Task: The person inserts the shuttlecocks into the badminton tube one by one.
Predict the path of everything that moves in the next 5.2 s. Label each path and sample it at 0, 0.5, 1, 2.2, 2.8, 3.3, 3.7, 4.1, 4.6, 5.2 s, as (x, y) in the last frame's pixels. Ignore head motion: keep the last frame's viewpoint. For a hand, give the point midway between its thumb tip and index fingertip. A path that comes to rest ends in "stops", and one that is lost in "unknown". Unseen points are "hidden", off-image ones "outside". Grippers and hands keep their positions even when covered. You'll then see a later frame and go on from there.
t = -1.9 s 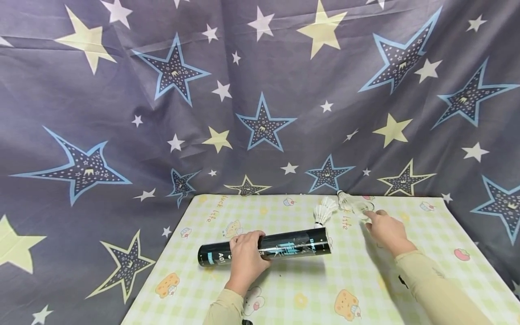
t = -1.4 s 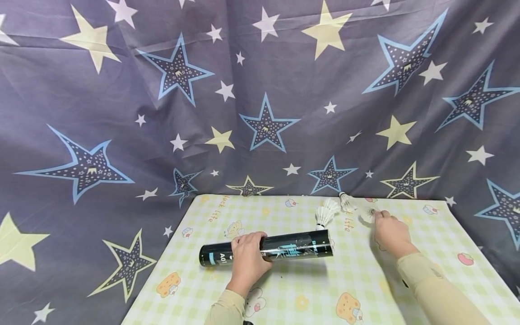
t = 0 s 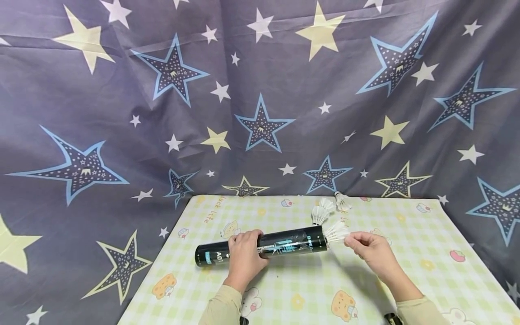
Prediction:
black badminton tube: (261, 246) (260, 246) (261, 247) (253, 253) (253, 252) (254, 254) (254, 255) (257, 255) (265, 256) (263, 255)
white feather shuttlecock: (342, 201) (342, 201) (342, 201) (342, 201) (341, 200) (343, 199) (353, 215) (341, 238) (336, 247) (333, 246)
left hand: (259, 244) (260, 244) (260, 244) (256, 249) (255, 249) (255, 250) (256, 252) (259, 252) (266, 253) (265, 253)
right hand: (337, 238) (321, 244) (316, 248) (331, 219) (333, 199) (334, 199) (355, 211) (349, 236) (330, 243) (324, 248)

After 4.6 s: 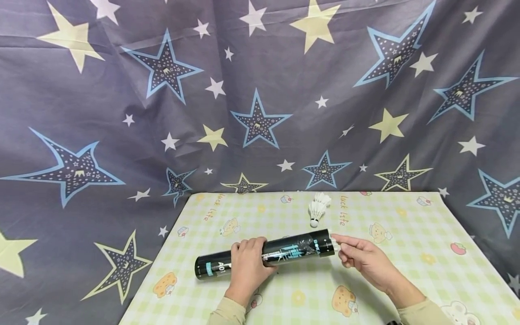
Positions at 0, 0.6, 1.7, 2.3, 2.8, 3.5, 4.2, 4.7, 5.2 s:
black badminton tube: (264, 254) (262, 253) (267, 255) (264, 254) (248, 251) (250, 252) (252, 252) (257, 254) (258, 254)
white feather shuttlecock: (323, 200) (323, 200) (323, 200) (323, 200) (323, 200) (320, 202) (324, 231) (335, 238) (326, 241)
left hand: (265, 251) (264, 251) (268, 253) (264, 251) (251, 248) (253, 249) (254, 249) (258, 251) (259, 251)
right hand: (329, 239) (323, 244) (309, 258) (308, 254) (324, 235) (313, 204) (324, 228) (336, 239) (321, 244)

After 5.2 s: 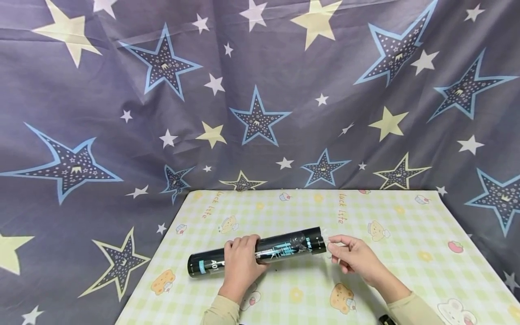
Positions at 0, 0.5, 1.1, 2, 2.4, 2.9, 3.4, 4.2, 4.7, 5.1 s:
white feather shuttlecock: (314, 211) (314, 211) (314, 211) (314, 211) (322, 246) (337, 235) (340, 233) (328, 247) hidden hidden
right hand: (319, 242) (314, 255) (307, 262) (323, 238) (318, 239) (333, 232) (340, 230) (320, 246) (316, 251) (311, 255)

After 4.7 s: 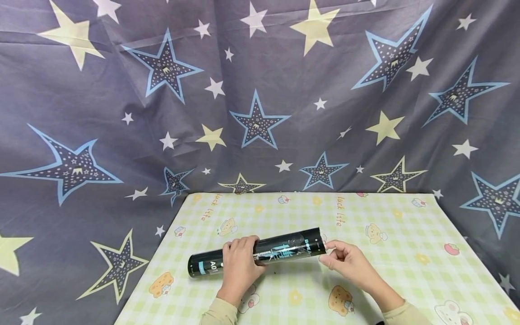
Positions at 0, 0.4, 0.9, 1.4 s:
black badminton tube: (257, 253) (258, 253) (259, 254) (252, 233)
left hand: (258, 250) (259, 251) (261, 252) (257, 231)
right hand: (315, 252) (310, 256) (310, 256) (339, 237)

